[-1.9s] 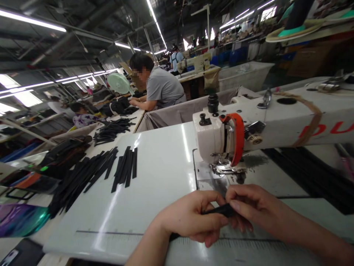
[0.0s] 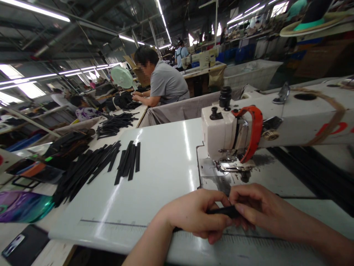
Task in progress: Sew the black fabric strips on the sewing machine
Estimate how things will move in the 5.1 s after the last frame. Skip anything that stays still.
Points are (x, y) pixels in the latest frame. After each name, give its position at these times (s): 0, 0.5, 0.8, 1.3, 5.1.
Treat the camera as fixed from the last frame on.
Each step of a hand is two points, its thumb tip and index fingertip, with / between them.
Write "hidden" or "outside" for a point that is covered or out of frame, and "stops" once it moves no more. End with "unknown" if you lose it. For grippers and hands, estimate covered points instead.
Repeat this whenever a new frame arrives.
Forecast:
black fabric strip: (217, 212) (217, 212) (218, 212) (216, 209) (226, 200)
left hand: (234, 225)/(233, 222) (234, 224)/(232, 219) (238, 226)/(234, 221) (241, 219)/(232, 218) (214, 170)/(212, 163)
right hand: (231, 207)/(235, 215) (235, 209)/(238, 214) (234, 211)/(240, 215) (231, 206)/(236, 212) (244, 194)/(221, 191)

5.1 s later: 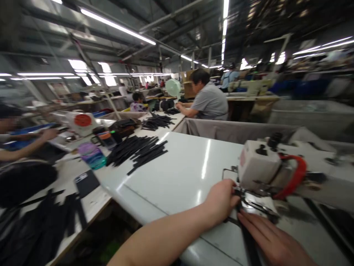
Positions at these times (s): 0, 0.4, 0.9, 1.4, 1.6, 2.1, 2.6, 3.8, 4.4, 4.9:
black fabric strip: (246, 233) (249, 231) (247, 227) (247, 230) (246, 224) (246, 216) (244, 204) (246, 198) (237, 230) (246, 243)
left hand: (240, 199)/(239, 191) (243, 204)/(245, 206) (244, 200)/(247, 205) (243, 203)/(247, 204) (243, 203)/(245, 203) (243, 202)/(245, 206) (243, 202)/(246, 204) (244, 202)/(247, 204) (237, 199)/(233, 204) (245, 213)/(245, 217)
right hand: (269, 237)/(243, 221) (265, 232)/(243, 212) (263, 228)/(243, 213) (259, 230)/(243, 213) (260, 227)/(243, 211) (260, 227)/(244, 217) (259, 222)/(246, 212) (257, 219)/(245, 205) (253, 221)/(243, 206) (254, 230)/(245, 217)

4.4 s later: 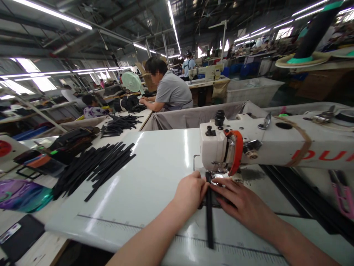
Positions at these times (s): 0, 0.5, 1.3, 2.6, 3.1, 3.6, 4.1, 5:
black fabric strip: (209, 211) (217, 220) (218, 219) (213, 186) (211, 179) (210, 178) (210, 178) (158, 158)
left hand: (206, 181)/(204, 186) (213, 191)/(214, 195) (211, 190)/(217, 191) (212, 186)/(218, 185) (212, 187)/(213, 194) (212, 185)/(213, 190) (210, 182)/(210, 185) (238, 200)/(232, 198)
right hand: (220, 196)/(210, 186) (222, 204)/(213, 196) (222, 201)/(213, 194) (225, 199)/(214, 198) (223, 195)/(213, 190) (222, 194)/(213, 189) (222, 196)/(215, 190) (257, 212)/(256, 209)

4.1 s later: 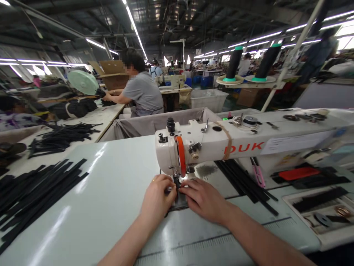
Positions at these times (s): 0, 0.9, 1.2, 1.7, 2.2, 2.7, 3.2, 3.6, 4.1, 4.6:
black fabric strip: (175, 182) (117, 172) stops
black fabric strip: hidden (217, 209) (182, 229) (182, 209) (181, 208) (181, 203) (177, 190) (177, 181) stops
left hand: (174, 186)/(175, 188) (195, 197)/(192, 196) (179, 187)/(175, 193) (174, 187)/(177, 193) (176, 187)/(178, 193) (176, 186)/(178, 194) (175, 187)/(178, 191) (175, 188)/(179, 189) (175, 186)/(179, 186) (175, 187)/(179, 185)
right hand: (185, 196)/(179, 192) (211, 202)/(209, 200) (191, 222)/(171, 220) (188, 201)/(175, 196) (188, 203)/(175, 198) (185, 198)/(174, 194) (188, 200)/(179, 204) (189, 193)/(177, 188) stops

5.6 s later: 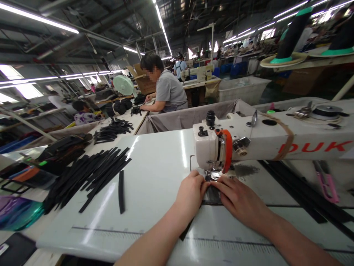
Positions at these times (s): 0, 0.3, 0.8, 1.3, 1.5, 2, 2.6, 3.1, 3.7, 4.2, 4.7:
black fabric strip: (195, 210) (200, 212) (215, 216) (218, 218) (218, 215) (220, 216) (214, 197) (209, 183) (209, 177) (204, 175) (156, 167)
left hand: (207, 182)/(206, 189) (203, 185)/(208, 188) (205, 186)/(212, 185) (207, 188)/(211, 186) (207, 187)/(211, 187) (208, 187)/(210, 185) (205, 183)/(210, 180) (206, 184)/(210, 184) (209, 185)/(211, 191) (216, 184)/(208, 171) (176, 166)/(176, 171)
right hand: (222, 191)/(211, 184) (217, 191)/(211, 183) (219, 191)/(210, 183) (218, 191)/(210, 183) (218, 192)/(211, 187) (216, 194)/(212, 192) (219, 196)/(212, 195) (218, 196)/(210, 192) (218, 191)/(209, 184) (240, 176)/(234, 173) (265, 176)/(266, 177)

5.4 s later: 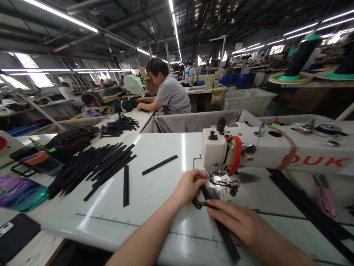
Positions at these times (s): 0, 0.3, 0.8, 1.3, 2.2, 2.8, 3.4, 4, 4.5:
black fabric strip: (220, 224) (215, 209) (216, 207) (214, 202) (212, 181) (212, 180) (212, 179) hidden hidden
left hand: (204, 181)/(206, 180) (208, 184)/(211, 188) (210, 181)/(211, 188) (210, 182)/(211, 190) (209, 184)/(213, 190) (209, 185)/(213, 183) (209, 187)/(214, 184) (115, 169)/(122, 162) (157, 162)/(162, 155)
right hand: (230, 216)/(208, 209) (225, 205)/(209, 196) (225, 202)/(210, 193) (225, 199)/(210, 192) (224, 193)/(211, 185) stops

